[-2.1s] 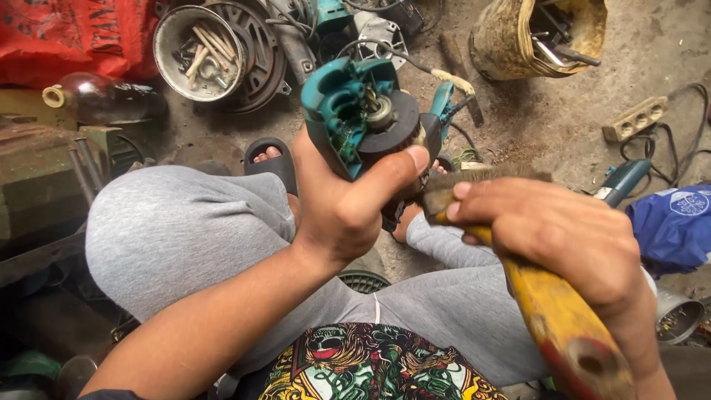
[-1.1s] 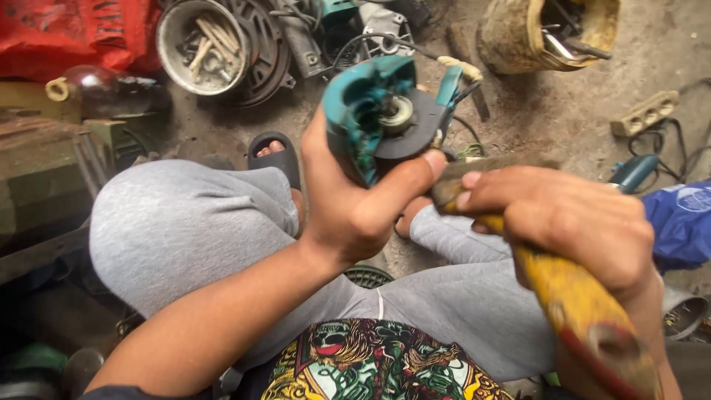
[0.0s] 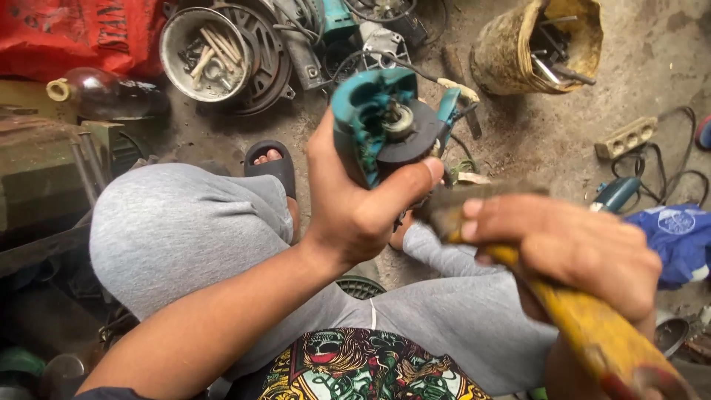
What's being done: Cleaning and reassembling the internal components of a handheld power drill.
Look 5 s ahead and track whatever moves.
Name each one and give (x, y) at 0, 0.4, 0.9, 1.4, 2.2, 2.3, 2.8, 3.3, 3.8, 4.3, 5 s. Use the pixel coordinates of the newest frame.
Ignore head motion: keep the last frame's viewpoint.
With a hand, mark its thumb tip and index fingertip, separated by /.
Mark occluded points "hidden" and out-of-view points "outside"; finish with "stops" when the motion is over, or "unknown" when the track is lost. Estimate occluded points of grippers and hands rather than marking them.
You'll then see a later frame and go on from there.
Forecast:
opened teal power drill: (391, 133) (391, 137) (383, 138) (386, 133) (380, 133) (379, 132) (386, 132) (388, 141) (418, 152) (473, 194) (518, 253)
yellow-handled paintbrush: (533, 278) (515, 264) (504, 251) (521, 273) (533, 261) (556, 259) (510, 282) (517, 266) (539, 295) outside outside
left hand: (425, 166)/(411, 104) (422, 172)/(406, 90) (415, 170)/(397, 92) (419, 169)/(405, 99) (414, 168)/(404, 106) (414, 167)/(405, 106) (419, 165)/(408, 109) (399, 166)/(387, 87) (426, 175)/(423, 94) (495, 227)/(506, 142) (544, 292)/(566, 199)
right hand: (497, 263)/(504, 266) (474, 259)/(498, 248) (464, 232)/(495, 241) (470, 247)/(509, 256) (488, 238)/(525, 251) (505, 239)/(543, 248) (459, 269)/(476, 273) (484, 250)/(482, 240) (500, 278)/(514, 273) (631, 264)/outside outside

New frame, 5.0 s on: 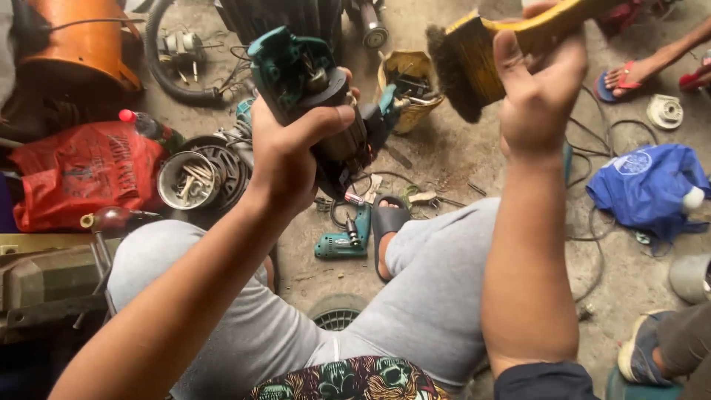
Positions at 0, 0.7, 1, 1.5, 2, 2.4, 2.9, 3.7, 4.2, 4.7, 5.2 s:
opened teal power drill: (324, 109) (292, 67) (285, 68) (275, 64) (268, 65) (257, 64) stops
yellow-handled paintbrush: (522, 39) (449, 64) (414, 102) (378, 142) (374, 145) (361, 143) (370, 134) (360, 161) (360, 149) (366, 147) (373, 125)
left hand: (337, 117)/(340, 75) (304, 70)/(312, 50) (307, 74)/(301, 59) (301, 78)/(284, 51) (289, 79)/(264, 29) (278, 77)/(251, 28) (275, 78)/(254, 28) (281, 84)/(252, 27) (279, 82)/(258, 28) stops
right hand: (503, 33)/(529, 12) (430, 78)/(438, 60) (379, 129)/(415, 88) (338, 154)/(357, 129) (341, 145)/(365, 148) (349, 165)/(367, 134) (352, 154)/(369, 134) (344, 165)/(352, 159) (342, 168)/(356, 146) (348, 166)/(368, 148) (360, 149)/(381, 115)

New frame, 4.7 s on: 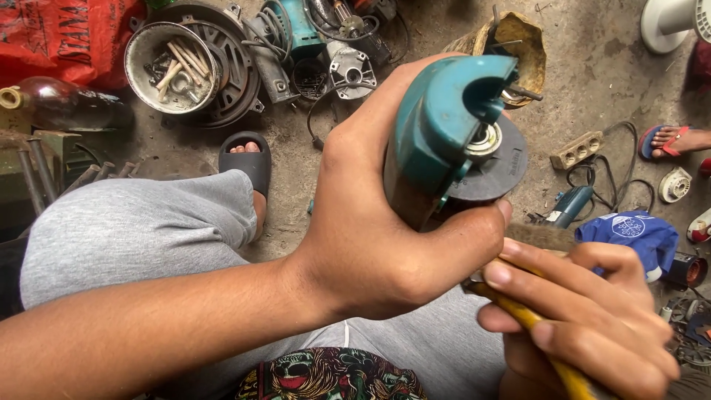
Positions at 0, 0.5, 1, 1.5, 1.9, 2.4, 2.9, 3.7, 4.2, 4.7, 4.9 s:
opened teal power drill: (450, 144) (452, 147) (454, 149) (450, 147) (459, 151) (461, 153) (465, 158) (456, 151) (458, 153) (457, 163) (455, 163)
yellow-handled paintbrush: (531, 320) (560, 300) (581, 286) (532, 311) (554, 315) (538, 312) (533, 319) (564, 303) (547, 306) (528, 327) (526, 325)
left hand: (486, 205)/(489, 68) (489, 212)/(492, 70) (498, 216)/(493, 74) (481, 208)/(491, 73) (491, 212)/(492, 78) (490, 217)/(499, 83) (492, 221)/(498, 81) (495, 219)/(501, 81) (493, 218)/(495, 80) (491, 224)/(493, 90) (489, 224)/(495, 90)
right hand: (479, 314)/(538, 333) (511, 304)/(594, 309) (525, 288)/(612, 283) (485, 310)/(557, 318) (503, 309)/(588, 316) (479, 308)/(536, 316) (475, 299)/(528, 300) (518, 303)/(599, 311) (500, 313)/(568, 309) (477, 323)/(529, 322) (480, 324)/(527, 321)

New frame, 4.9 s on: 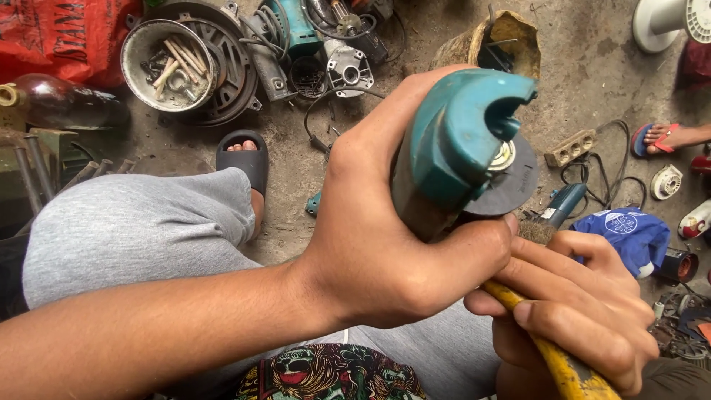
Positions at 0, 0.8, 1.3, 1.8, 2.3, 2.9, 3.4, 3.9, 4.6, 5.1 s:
opened teal power drill: (460, 156) (462, 140) (452, 132) (460, 137) (461, 146) (454, 141) (466, 153) (458, 144) stops
yellow-handled paintbrush: (527, 318) (553, 315) (535, 315) (547, 298) (549, 303) (560, 312) (526, 326) (524, 328) (545, 310) (526, 328)
left hand: (492, 216)/(500, 83) (499, 209)/(508, 108) (496, 198)/(497, 119) (499, 199)/(499, 125) (497, 210)/(509, 105) (494, 207)/(500, 134) (500, 215)/(516, 103) (501, 209)/(504, 135) (497, 210)/(509, 106) (495, 213)/(506, 105)
right hand: (481, 317)/(527, 314) (512, 324)/(593, 319) (479, 312)/(538, 325) (492, 299)/(548, 305) (493, 296)/(553, 303) (502, 313)/(583, 318) (474, 324)/(530, 326) (473, 337)/(525, 335) (489, 307)/(551, 315) (482, 331)/(532, 328)

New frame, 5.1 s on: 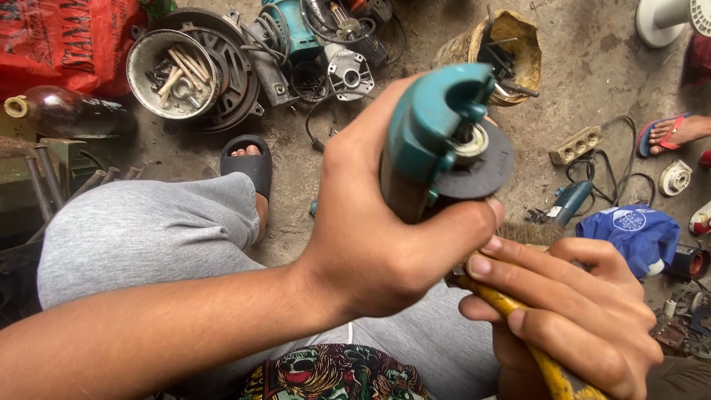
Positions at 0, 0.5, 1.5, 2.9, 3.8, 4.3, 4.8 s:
yellow-handled paintbrush: (518, 319) (515, 323) (525, 300) (543, 303) (578, 264) (517, 317) (528, 320)
left hand: (479, 206)/(484, 101) (484, 203)/(484, 111) (480, 199)/(482, 122) (488, 200)/(486, 135) (492, 209)/(492, 126) (494, 208)/(495, 124) (485, 189)/(478, 162)
right hand: (476, 322)/(523, 318) (469, 316)/(517, 323) (468, 297)/(529, 303) (481, 287)/(525, 304) (511, 265)/(567, 243) (466, 355)/(525, 337) (475, 343)/(536, 336)

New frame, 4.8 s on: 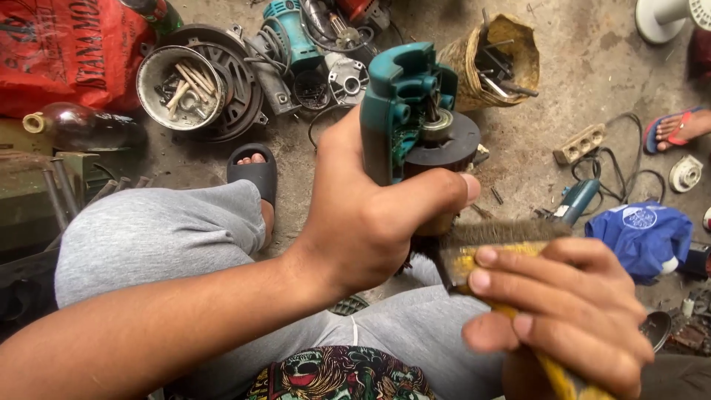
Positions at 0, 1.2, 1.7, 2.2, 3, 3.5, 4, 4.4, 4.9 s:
opened teal power drill: (420, 136) (444, 201) (409, 195) (401, 195) (391, 191) (392, 193) (388, 196) (399, 197) (404, 202)
yellow-handled paintbrush: (513, 309) (650, 199) (644, 187) (620, 185) (607, 213) (607, 212) (616, 218) (624, 223) (625, 203)
left hand: (456, 182)/(447, 156) (429, 157)/(465, 100) (378, 125)/(423, 95) (358, 127)/(411, 95) (366, 146)/(408, 93) (365, 149)/(407, 94) (343, 148)/(405, 91) (345, 155)/(405, 89) (333, 154)/(413, 93)
right hand: (464, 335)/(521, 324) (677, 173)/(651, 175) outside/(692, 160) (693, 161)/(635, 165) (669, 185)/(626, 196) (671, 185)/(632, 192) (678, 189)/(630, 196) (688, 177)/(664, 187) (659, 159)/(640, 179)

